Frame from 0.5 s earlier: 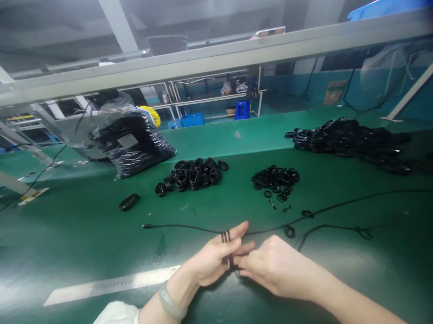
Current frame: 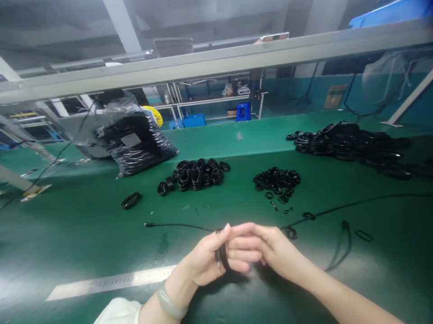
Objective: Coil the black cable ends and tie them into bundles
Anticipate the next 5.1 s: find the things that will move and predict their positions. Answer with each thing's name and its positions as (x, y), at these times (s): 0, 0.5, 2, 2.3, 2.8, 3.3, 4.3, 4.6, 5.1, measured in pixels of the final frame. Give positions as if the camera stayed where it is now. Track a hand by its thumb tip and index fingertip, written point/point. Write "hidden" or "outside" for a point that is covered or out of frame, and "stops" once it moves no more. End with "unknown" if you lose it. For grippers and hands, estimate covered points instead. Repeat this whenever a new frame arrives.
black cable: (223, 255) (229, 246) (235, 253) (236, 255) (235, 252) (234, 250) (232, 246) (233, 255) (233, 253)
left hand: (230, 224)/(251, 229) (236, 226)/(243, 218) (249, 246)/(266, 259) (250, 245)/(266, 247) (254, 264)/(267, 246) (256, 254)/(270, 243) (257, 259)/(262, 260) (263, 281)/(273, 283) (254, 277)/(270, 281)
right hand: (246, 237)/(238, 244) (245, 265)/(249, 272) (243, 235)/(254, 243) (251, 220)/(234, 229) (237, 261)/(251, 281) (237, 257)/(250, 274) (240, 265)/(235, 259) (240, 271)/(231, 252) (241, 271)/(235, 260)

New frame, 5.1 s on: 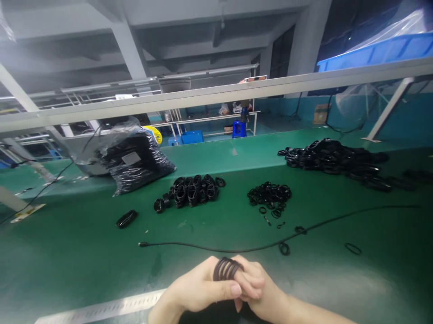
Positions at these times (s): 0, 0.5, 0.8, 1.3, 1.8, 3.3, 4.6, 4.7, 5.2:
black cable: (227, 270) (222, 278) (219, 284) (227, 264) (227, 259) (228, 257) (236, 249) (237, 253) (233, 250)
left hand: (243, 292)/(260, 297) (236, 306)/(250, 308) (232, 310)/outside (243, 291)/(250, 281) (247, 275)/(249, 274) (244, 264)/(255, 263) (236, 253)/(241, 237) (242, 259)/(243, 238) (238, 256)/(238, 238)
right hand: (236, 290)/(230, 279) (229, 299)/(222, 281) (230, 300)/(220, 280) (231, 271)/(230, 275) (230, 267)/(230, 270) (229, 279)/(224, 271) (228, 263)/(228, 251) (227, 264)/(228, 251) (226, 266)/(226, 246)

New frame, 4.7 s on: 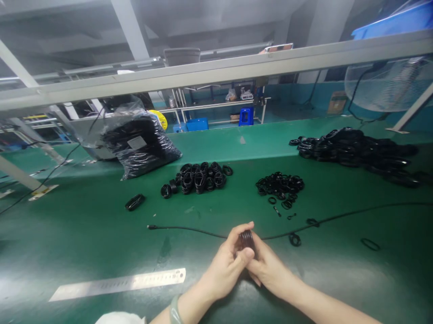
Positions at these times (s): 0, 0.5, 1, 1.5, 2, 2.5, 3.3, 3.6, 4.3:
black cable: (246, 241) (242, 238) (232, 239) (236, 252) (239, 251) (248, 277) (244, 261) (243, 253) (234, 240)
left hand: (252, 247)/(253, 227) (248, 244)/(247, 226) (231, 223)/(236, 226) (239, 233)/(245, 240) (248, 243)/(250, 243) (263, 299)/(273, 275) (249, 263)/(248, 261) (257, 253)/(248, 259) (252, 239)/(243, 247)
right hand: (236, 251)/(235, 238) (234, 252)/(234, 233) (248, 242)/(239, 240) (246, 255)/(239, 257) (248, 249)/(244, 257) (257, 273)/(252, 278) (245, 268)/(248, 264) (271, 205)/(270, 208) (281, 194)/(282, 198)

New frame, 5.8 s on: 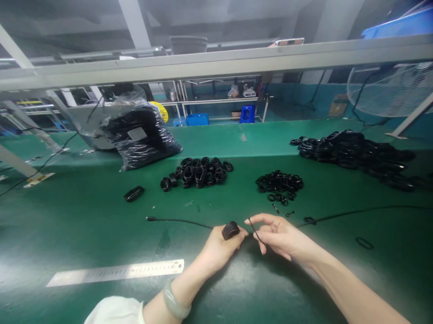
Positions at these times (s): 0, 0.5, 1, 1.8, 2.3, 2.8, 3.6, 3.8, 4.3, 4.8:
black cable: (231, 231) (236, 236) (237, 243) (245, 240) (245, 232) (241, 233) (245, 239) (251, 239) (248, 235) (242, 230)
black twist tie: (255, 231) (247, 235) hidden hidden hidden hidden hidden (249, 235) (246, 233) (243, 232)
left hand: (246, 234)/(245, 239) (252, 244)/(253, 250) (245, 235)/(257, 229) (259, 260)/(254, 230) (243, 231)/(243, 217) (251, 252)/(247, 226) (257, 265)/(250, 221) (250, 243)/(254, 226) (258, 254)/(251, 223) (256, 253)/(242, 218)
right hand: (251, 235)/(243, 228) (247, 239)/(248, 230) (247, 235)/(245, 233) (254, 230)/(243, 225) (252, 227)/(246, 227) (249, 241)/(249, 246) (248, 229)/(248, 226) (254, 222)/(252, 222) (252, 224)/(256, 223) (242, 237)/(248, 240)

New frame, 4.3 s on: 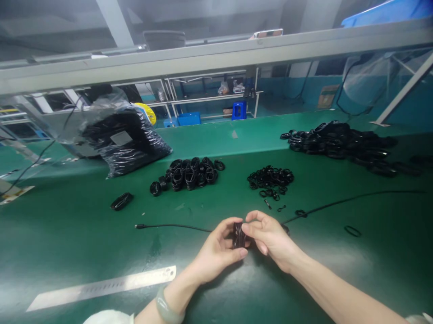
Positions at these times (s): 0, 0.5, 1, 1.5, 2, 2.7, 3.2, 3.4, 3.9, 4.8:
black cable: (239, 236) (234, 232) (232, 230) (239, 236) (238, 238) (237, 237) (240, 239) stops
left hand: (249, 255)/(242, 223) (248, 254)/(234, 218) (247, 247)/(233, 218) (251, 259)/(243, 220) (251, 258)/(244, 225) (250, 256)/(242, 223) (251, 259)/(246, 222) (249, 257)/(246, 226) (247, 254)/(244, 224) (231, 240)/(237, 246)
right hand: (242, 225)/(247, 222) (233, 238)/(240, 241) (235, 235)/(238, 248) (240, 225)/(253, 241) (237, 230)/(253, 250) (237, 233)/(241, 242) (235, 235)/(249, 248) (236, 236)/(252, 246) (237, 232)/(252, 248) (247, 239)/(251, 239)

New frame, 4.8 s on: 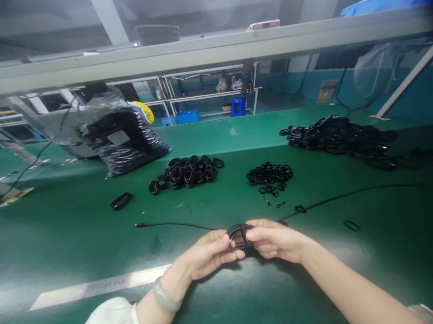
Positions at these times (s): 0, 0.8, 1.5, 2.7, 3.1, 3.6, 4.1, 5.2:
black cable: (240, 238) (245, 251) (248, 253) (246, 250) (245, 259) (249, 266) (252, 263) (247, 242)
black twist tie: (243, 235) (245, 245) (248, 251) (247, 249) (246, 257) (249, 263) (253, 260) (250, 236)
left hand: (230, 236)/(236, 243) (233, 245)/(239, 264) (240, 245)/(237, 259) (240, 243)/(230, 253) (243, 251)/(231, 261) (246, 262)/(233, 276) (251, 285)/(241, 277) (242, 243)/(238, 238)
right hand: (245, 235)/(250, 236) (256, 240)/(260, 257) (256, 250)/(262, 260) (251, 239)/(263, 261) (251, 259)/(267, 271) (258, 275)/(274, 279) (260, 251)/(274, 265) (258, 233)/(266, 250)

